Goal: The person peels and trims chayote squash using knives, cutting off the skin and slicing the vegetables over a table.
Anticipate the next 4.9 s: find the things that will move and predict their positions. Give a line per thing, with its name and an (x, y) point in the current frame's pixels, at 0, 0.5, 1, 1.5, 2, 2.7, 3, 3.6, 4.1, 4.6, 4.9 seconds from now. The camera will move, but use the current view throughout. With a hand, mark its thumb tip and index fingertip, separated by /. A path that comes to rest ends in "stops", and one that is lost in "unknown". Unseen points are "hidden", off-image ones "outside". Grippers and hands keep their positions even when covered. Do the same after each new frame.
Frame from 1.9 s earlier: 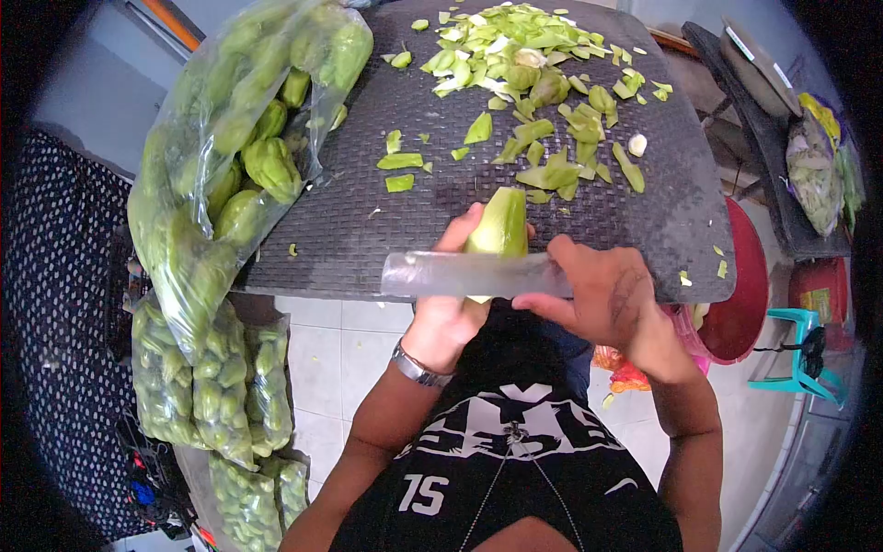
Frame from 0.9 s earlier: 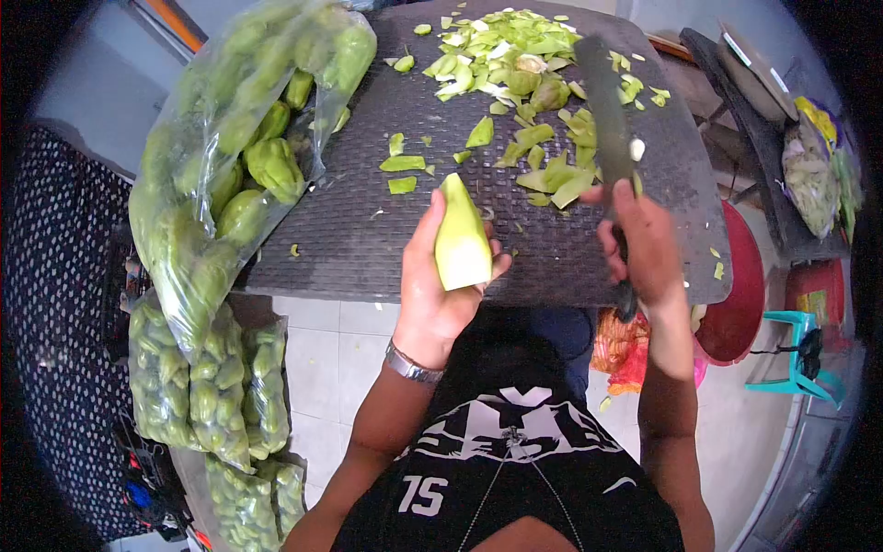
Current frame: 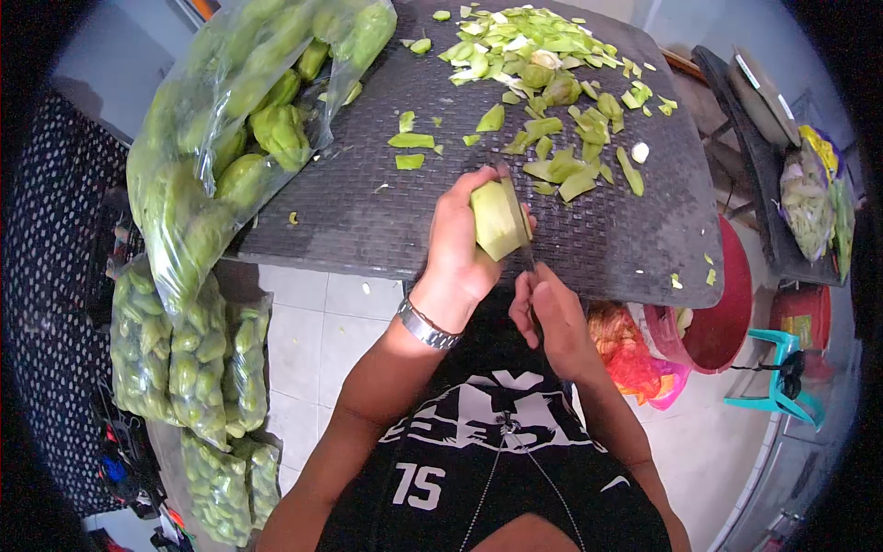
large kitchen knife with black handle: (521, 229) (512, 244) (489, 249) (495, 248) (479, 263) (464, 252) (472, 237) (502, 213) (550, 202) (536, 184) (525, 205)
peeled chayote: (499, 221) (505, 229) (502, 231) (514, 251) (505, 254) (502, 261) (510, 254) (519, 233) (547, 196) (539, 189) (529, 204)
left hand: (483, 172)/(501, 173) (488, 182)/(505, 177) (480, 182)/(494, 179) (487, 188)/(502, 190) (487, 179)/(495, 201) (474, 185)/(505, 197) (536, 311)/(510, 193) (499, 222)/(470, 213) (573, 218)/(558, 179) (563, 200)/(540, 168) (560, 214)/(534, 170)
right hand: (536, 279)/(521, 300) (531, 286)/(515, 281) (512, 288)/(521, 245) (519, 287)/(519, 255) (514, 294)/(531, 259) (518, 304)/(532, 253) (519, 298)/(539, 242) (527, 259)/(526, 267) (574, 223)/(584, 227) (569, 215)/(569, 211) (567, 244)/(563, 228)

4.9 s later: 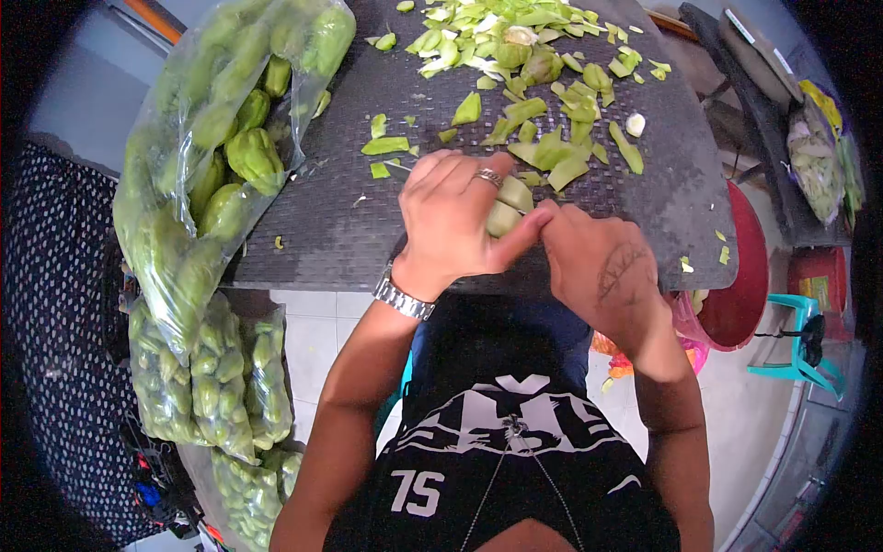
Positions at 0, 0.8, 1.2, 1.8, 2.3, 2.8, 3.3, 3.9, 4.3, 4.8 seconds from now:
large kitchen knife with black handle: (505, 206) (520, 201) (515, 218) (521, 223) (601, 191) (574, 206) (520, 275) (511, 269) (520, 282) (519, 277)
peeled chayote: (508, 206) (515, 199) (521, 206) (458, 200) (457, 226) (434, 190) (421, 189) (431, 201) (443, 201) (441, 199)
left hand: (543, 214)/(508, 168) (540, 235)/(501, 163) (534, 241)/(526, 167) (487, 213)/(457, 178) (454, 244)/(450, 209) (400, 159)/(454, 160) (367, 149)/(436, 149) (379, 153)/(451, 165) (400, 148)/(469, 174) (400, 146)/(469, 170)
right hand: (555, 245)/(550, 227) (557, 240)/(560, 212) (557, 260)/(557, 232) (533, 243)/(554, 238) (613, 225)/(605, 255) (584, 250)/(566, 264) (545, 311)/(538, 262) (541, 310)/(537, 245) (548, 324)/(537, 263) (544, 317)/(530, 261)

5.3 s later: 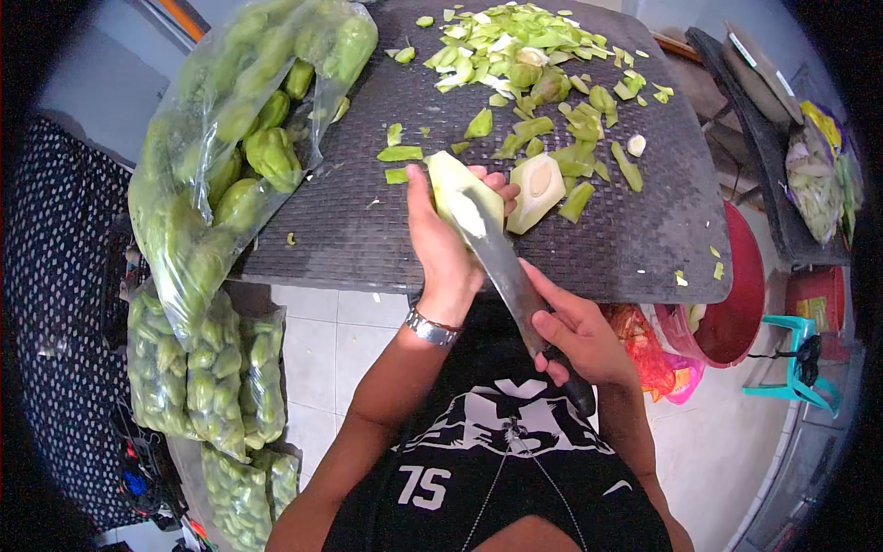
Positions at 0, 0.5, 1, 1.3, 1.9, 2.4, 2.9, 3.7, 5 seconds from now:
large kitchen knife with black handle: (513, 283) (631, 201) (775, 248) (754, 257) (655, 214) (562, 207) (558, 287) (546, 286) (541, 290)
peeled chayote: (462, 199) (443, 210) (672, 265) hidden hidden hidden hidden hidden hidden
peeled chayote half with seed: (535, 190) (535, 190) (535, 190) (535, 190) (572, 195) (496, 190) (469, 183) (472, 191) (492, 187)
left hand: (402, 170)/(478, 172) (420, 171)/(445, 176) (691, 278)/(685, 268) (659, 211)/(647, 191) (565, 212)/(565, 168) (477, 147)/(499, 148) (424, 141)/(483, 135) (460, 168)/(475, 149) (451, 141)/(522, 161)
right hand: (537, 318)/(524, 268) (651, 242)/(656, 204) (751, 282)/(758, 262) (734, 284)/(737, 268) (641, 242)/(642, 229) (559, 236)/(547, 231) (571, 340)/(580, 278) (562, 341)/(566, 281) (560, 332)/(558, 273)

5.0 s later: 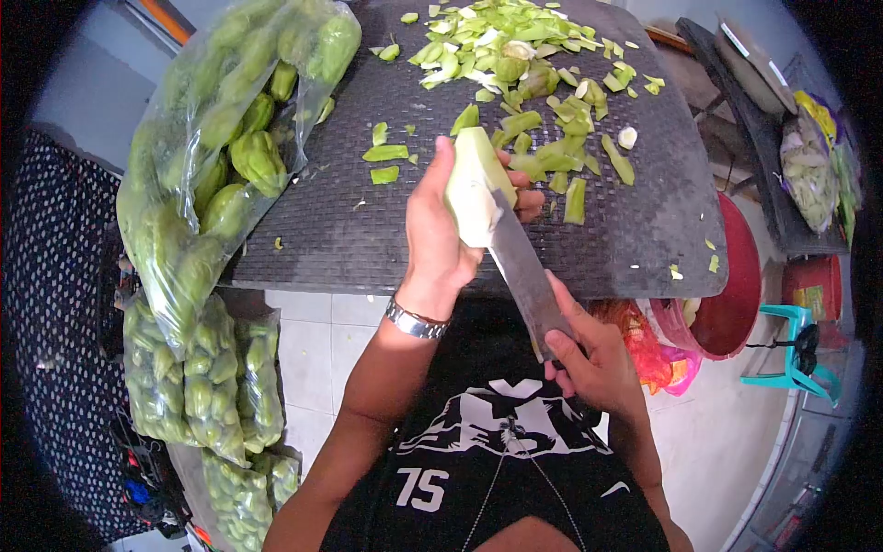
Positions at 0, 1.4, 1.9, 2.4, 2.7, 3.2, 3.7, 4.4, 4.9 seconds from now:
large kitchen knife with black handle: (531, 290) (503, 276) (496, 271) (492, 265) (504, 266) (522, 254) (529, 265) (517, 259) (522, 277)
peeled chayote half with seed: (477, 186) (442, 181) (444, 185) (431, 198) (411, 198) (437, 192) (446, 180) (451, 185) (460, 192)
left hand: (434, 140)/(508, 158) (392, 148)/(446, 146) (388, 156)/(442, 150) (371, 180)/(429, 167) (358, 169)/(399, 161) (376, 159)/(434, 154) (407, 139)/(460, 140) (417, 148)/(470, 154) (425, 150)/(486, 161)
right hand: (551, 332)/(548, 272) (539, 332)/(530, 285) (535, 319)/(529, 274) (531, 310)/(527, 264) (534, 313)/(532, 268) (541, 299)/(536, 264) (549, 313)/(554, 249) (552, 324)/(547, 266) (544, 327)/(541, 264)

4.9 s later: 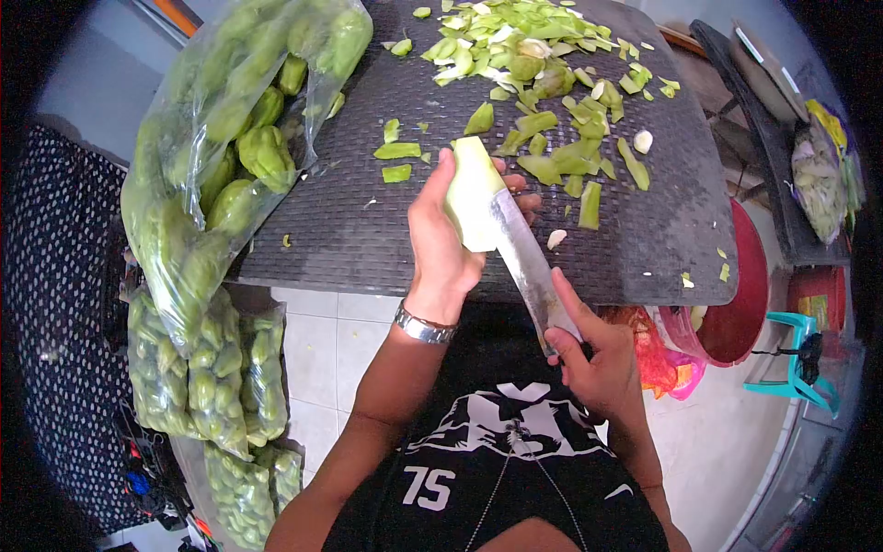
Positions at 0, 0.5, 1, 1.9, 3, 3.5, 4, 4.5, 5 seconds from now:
large kitchen knife with black handle: (535, 283) (541, 292) (541, 293) (581, 284) (810, 265) (751, 257) (735, 242) (734, 263) (724, 255)
peeled chayote half with seed: (476, 195) (482, 196) (481, 195) (455, 192) (696, 237) hidden hidden hidden hidden
pile of green chayote peels: (537, 62) (537, 62) (537, 62) (537, 62) (537, 62) (537, 62) (545, 69) (534, 37) (511, 33)
left hand: (440, 150)/(502, 163) (444, 153)/(505, 168) (435, 155)/(504, 166) (421, 160)/(464, 161) (695, 243)/(683, 204) (553, 326)/(597, 287) (643, 247)/(676, 219) (569, 82)/(587, 64) (559, 79)/(562, 51)
right hand: (556, 335)/(556, 271) (567, 349)/(562, 287) (566, 342)/(563, 278) (591, 334)/(597, 267) (786, 300)/(804, 277) (737, 288)/(753, 267) (725, 268)/(734, 247) (723, 290)/(734, 274) (712, 289)/(728, 271)

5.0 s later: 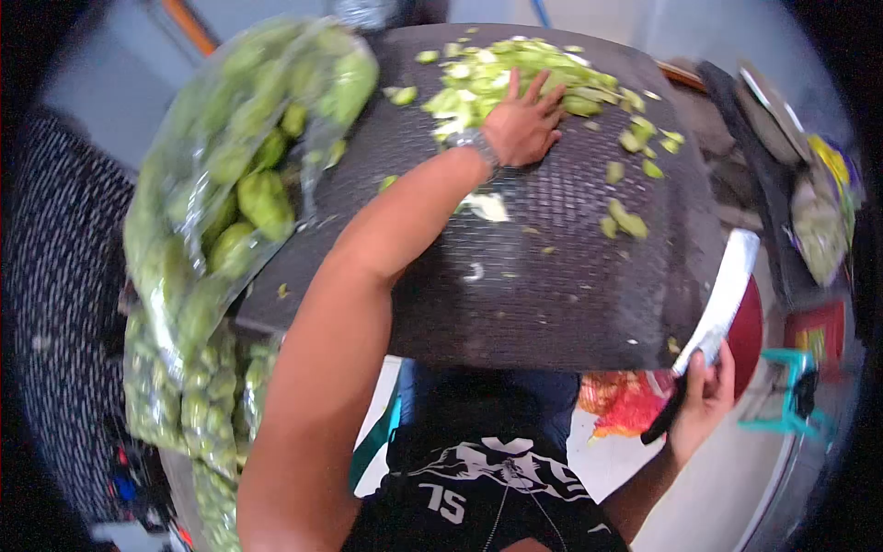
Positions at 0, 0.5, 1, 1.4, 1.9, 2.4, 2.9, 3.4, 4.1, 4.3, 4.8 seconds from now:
large kitchen knife with black handle: (712, 323) (665, 313) (642, 311) (671, 234) (525, 266) (481, 321) (543, 273) (576, 233) (564, 243) (498, 302) (640, 293)
whole green chayote: (265, 203) (274, 214) (281, 189) (326, 176) (466, 264) (497, 275) (470, 279) (478, 307) (419, 257) (459, 254) (533, 308)
pile of green chayote peels: (513, 86) (508, 104) stops
left hand: (559, 137)/(564, 106) (245, 206)/(285, 175) (256, 210)/(283, 159) (348, 223)/(319, 154) (485, 301)/(468, 239) (512, 317)/(489, 261) (497, 311)/(465, 259) (508, 334)/(471, 285) (359, 224)/(428, 208) (404, 214)/(470, 215) (542, 331)/(558, 280)
right hand: (696, 358)/(715, 338) (667, 329)/(671, 287) (663, 341)/(655, 288) (624, 287)/(628, 288) (534, 321)/(567, 325) (556, 326)/(567, 323) (601, 297)/(602, 280) (619, 275)/(622, 263) (596, 301)/(604, 298) (552, 328)/(580, 322) (615, 311)/(632, 333)

